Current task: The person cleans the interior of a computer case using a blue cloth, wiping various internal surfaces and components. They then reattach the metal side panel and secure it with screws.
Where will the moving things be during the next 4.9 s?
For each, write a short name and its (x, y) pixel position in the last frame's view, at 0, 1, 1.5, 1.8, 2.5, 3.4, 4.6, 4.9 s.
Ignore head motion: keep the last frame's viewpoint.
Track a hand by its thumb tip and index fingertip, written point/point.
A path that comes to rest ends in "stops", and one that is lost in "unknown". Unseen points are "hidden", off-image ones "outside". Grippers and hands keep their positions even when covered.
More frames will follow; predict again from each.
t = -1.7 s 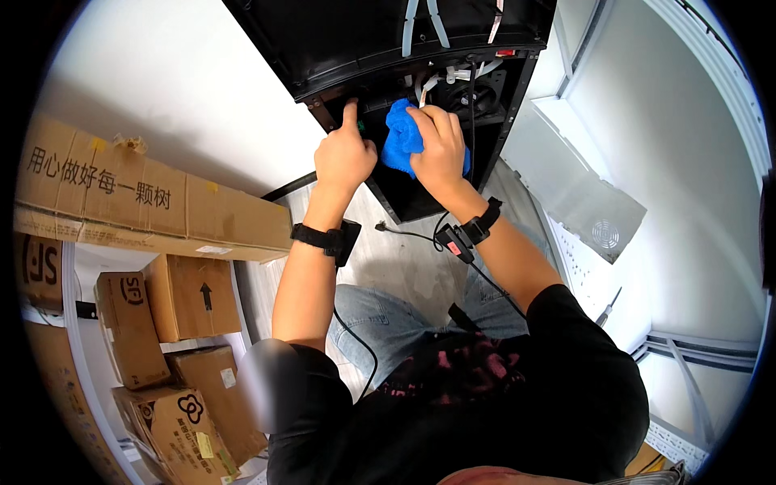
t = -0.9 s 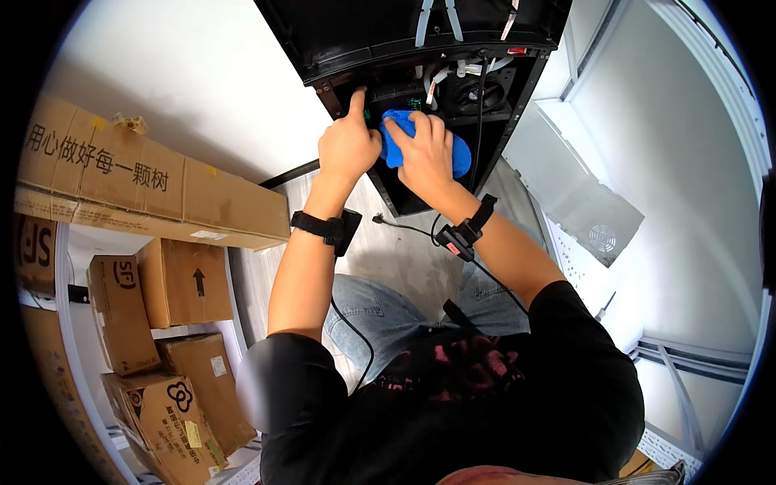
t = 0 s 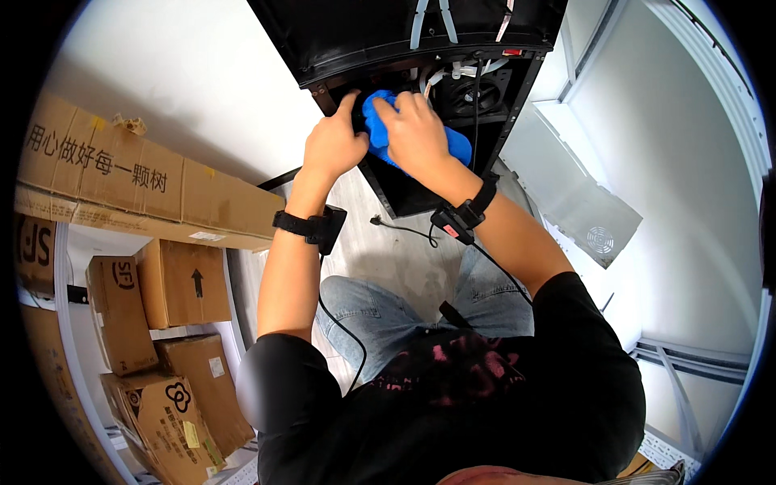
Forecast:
blue cloth: (393, 129) (383, 137) (390, 145) (381, 157) (385, 159) (436, 169) (480, 133) (467, 140)
left hand: (355, 136)/(353, 91) (356, 144)/(358, 90) (354, 145)/(346, 105) (356, 129)/(333, 105) (360, 128)/(339, 126) (346, 132)/(324, 131) (423, 154)/(428, 120) (435, 149)/(431, 115)
right hand: (395, 128)/(384, 103) (389, 129)/(365, 106) (416, 150)/(393, 115) (394, 166)/(371, 137) (393, 172)/(374, 143) (444, 180)/(446, 140) (488, 143)/(487, 115) (481, 149)/(479, 115)

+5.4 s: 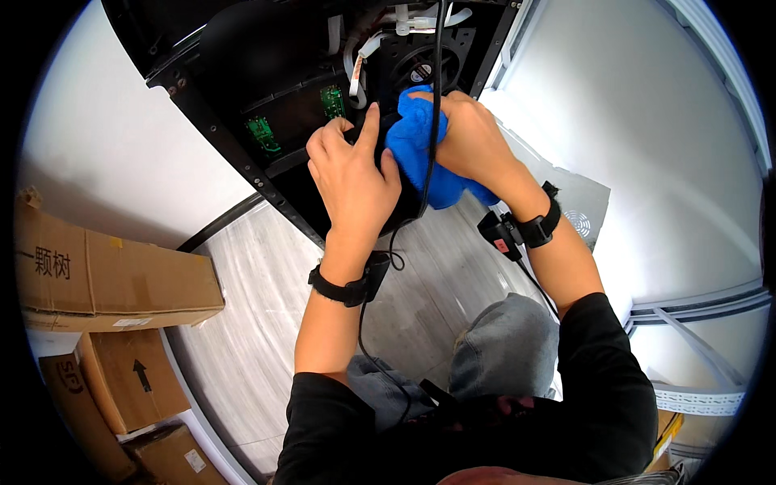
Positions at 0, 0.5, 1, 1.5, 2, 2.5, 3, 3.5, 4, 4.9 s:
blue cloth: (424, 148) (428, 146) (423, 136) (424, 143) (425, 133) (442, 121) (428, 141) (392, 141) (433, 132) (379, 148)
left hand: (382, 154)/(377, 108) (378, 153)/(376, 109) (375, 155)/(375, 110) (373, 156)/(376, 111) (374, 155)/(379, 108) (373, 156)/(377, 111) (373, 157)/(376, 110) (362, 170)/(359, 122) (356, 172)/(359, 120) (310, 182)/(320, 139)
right hand: (441, 136)/(419, 99) (438, 131)/(423, 109) (431, 125)/(410, 95) (425, 122)/(406, 97) (445, 142)/(426, 98) (466, 129)/(444, 85) (445, 122)/(432, 85) (398, 159)/(403, 107) (432, 142)/(447, 101) (379, 157)/(382, 120)

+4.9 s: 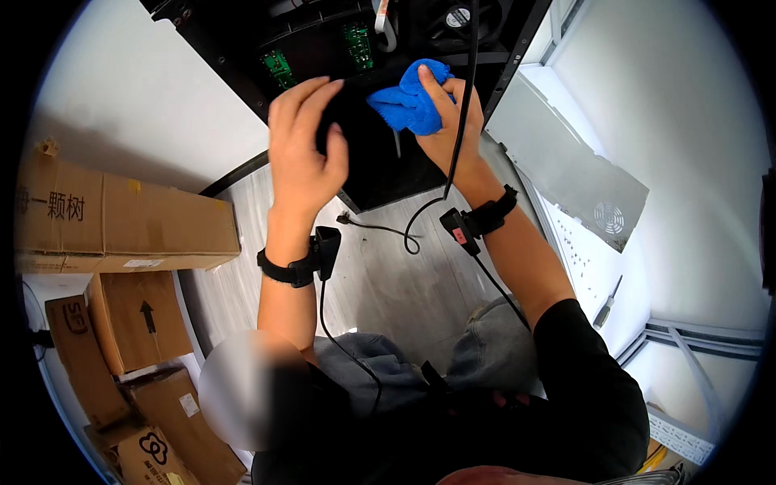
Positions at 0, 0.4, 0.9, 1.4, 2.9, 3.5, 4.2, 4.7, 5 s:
blue cloth: (410, 99) (360, 115) (602, 80) (319, 164) (363, 206) (380, 221) (366, 225) (380, 235) (383, 244)
left hand: (329, 127)/(342, 81) (308, 152)/(315, 78) (282, 147)/(271, 106) (299, 175)/(295, 107) (334, 211)/(338, 187) (341, 229)/(346, 202) (347, 196)/(342, 204) (367, 222)/(362, 211) (377, 246)/(364, 205)
right hand: (410, 110)/(415, 69) (367, 121)/(357, 80) (617, 75)/(645, 54) (342, 173)/(305, 138) (366, 207)/(350, 202) (373, 215)/(362, 211) (371, 224)/(371, 202) (380, 231)/(388, 211) (388, 244)/(384, 221)

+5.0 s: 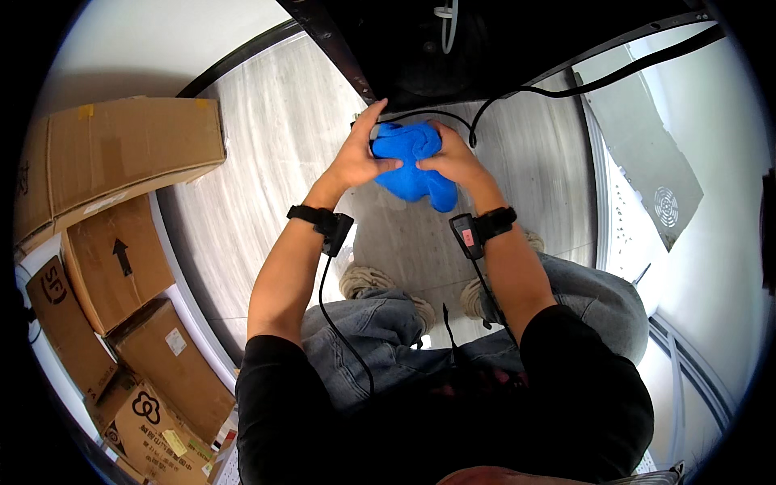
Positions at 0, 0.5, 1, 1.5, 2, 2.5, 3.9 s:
blue cloth: (410, 162) (417, 155) (394, 155) (405, 154) (404, 119) (453, 113) (433, 119)
left hand: (401, 165)/(390, 108) (401, 153)/(392, 146) (372, 140)/(381, 141) (376, 138)/(377, 141) (385, 84)/(364, 81) (377, 94)/(363, 90) (365, 110)/(360, 98)
right hand: (417, 164)/(414, 131) (416, 133)/(425, 117) (404, 167)/(407, 135) (414, 160)/(419, 124) (405, 120)/(399, 96) (461, 107)/(454, 92) (438, 117)/(433, 99)

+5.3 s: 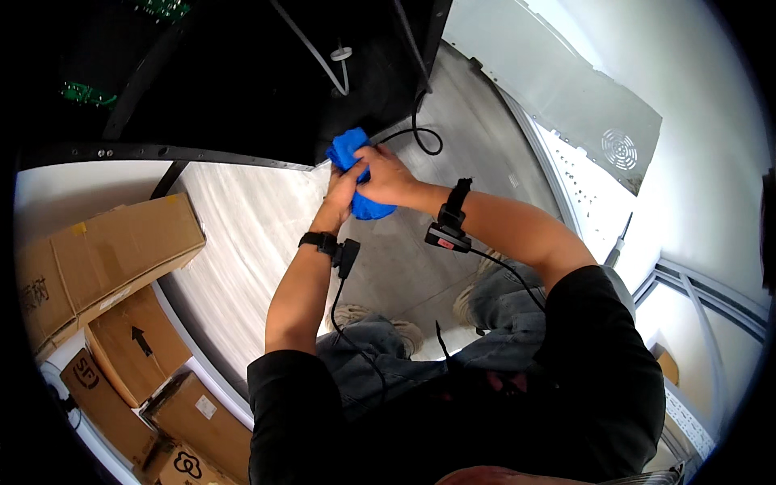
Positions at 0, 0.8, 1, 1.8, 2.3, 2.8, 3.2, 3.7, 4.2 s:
blue cloth: (356, 170) (371, 121) (375, 103) (380, 104) (366, 120) (338, 106) (376, 117) (336, 167) (337, 160)
left hand: (365, 158)/(355, 149) (375, 112)/(344, 93) (379, 102)/(362, 76) (389, 115)/(385, 111) (389, 113)/(384, 113) (376, 98)/(372, 99) (385, 122)/(382, 116) (332, 166)/(328, 151) (290, 166)/(287, 171)
right hand: (361, 180)/(364, 149) (405, 108)/(422, 110) (403, 94)/(412, 101) (414, 99)/(411, 111) (409, 102)/(409, 109) (411, 99)/(411, 109) (405, 109)/(412, 111) (334, 184)/(333, 137) (335, 169)/(330, 126)

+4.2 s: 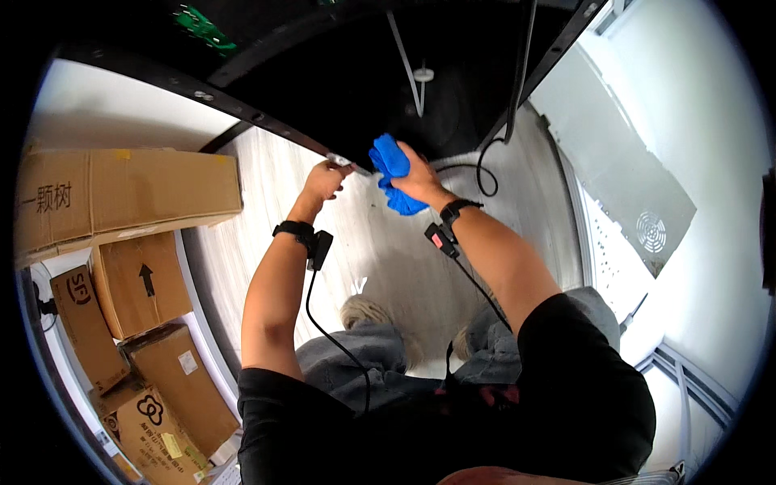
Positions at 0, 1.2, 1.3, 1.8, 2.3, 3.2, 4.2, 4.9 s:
blue cloth: (395, 172) (421, 143) (421, 134) (424, 134) (400, 166) (430, 162) (409, 166) (408, 174)
left hand: (350, 165)/(344, 168) (365, 155)/(354, 142) (364, 156)/(352, 142) (361, 156)/(351, 150) (356, 156)/(344, 144) (350, 157)/(334, 163) (350, 158)/(333, 163) (350, 158)/(338, 159)
right hand: (391, 180)/(397, 138) (387, 152)/(386, 143) (379, 147)/(379, 137) (381, 144)/(382, 136) (404, 178)/(386, 170) (428, 173)/(420, 159) (414, 179)/(402, 161) (411, 181)/(401, 157)

